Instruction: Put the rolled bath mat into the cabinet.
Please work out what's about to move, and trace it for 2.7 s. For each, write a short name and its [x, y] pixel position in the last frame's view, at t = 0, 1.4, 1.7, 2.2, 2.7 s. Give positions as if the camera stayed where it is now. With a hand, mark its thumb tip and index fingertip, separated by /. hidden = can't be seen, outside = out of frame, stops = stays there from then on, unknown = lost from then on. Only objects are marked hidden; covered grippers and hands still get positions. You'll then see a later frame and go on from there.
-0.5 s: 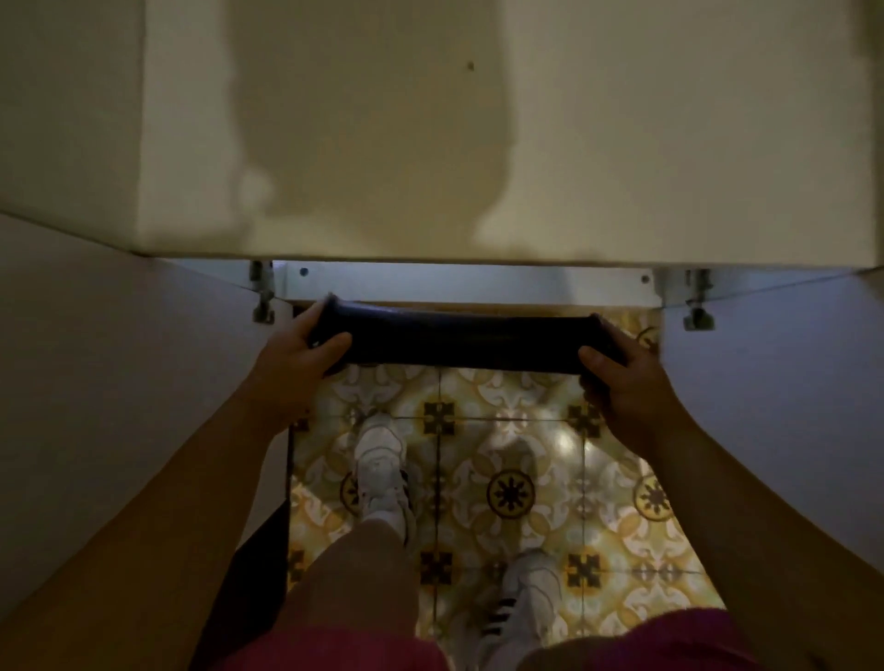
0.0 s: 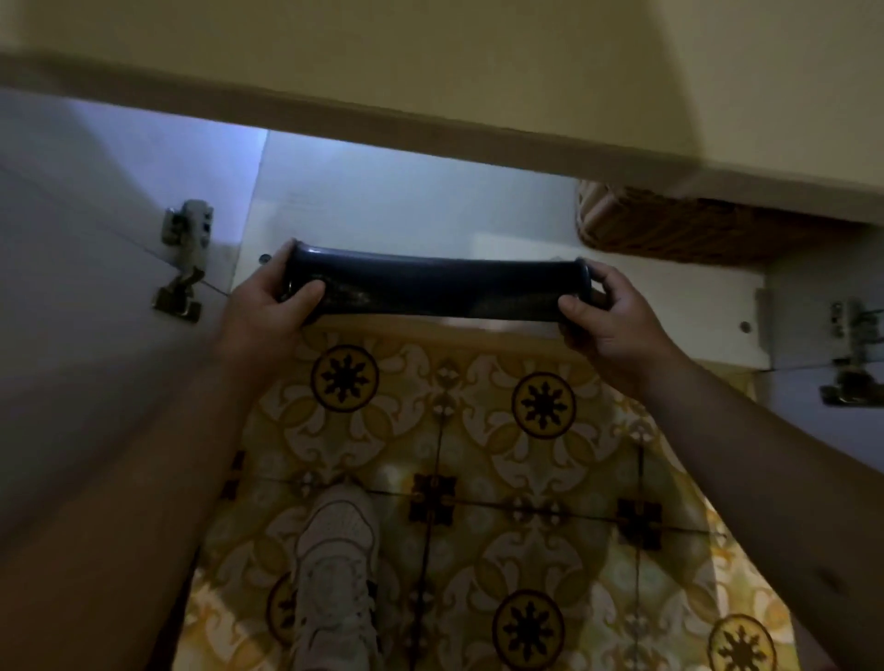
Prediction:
dark rolled bath mat: [442, 285] [386, 236] [339, 202] [269, 184] [274, 178]
left hand: [315, 282]/[298, 237] [317, 311]/[254, 274] [295, 302]/[262, 294] [268, 281]/[257, 278] [274, 276]/[240, 268]
right hand: [561, 301]/[570, 261] [378, 269]/[384, 260] [332, 245]/[357, 219] [299, 241]/[304, 199] [308, 225]/[320, 200]

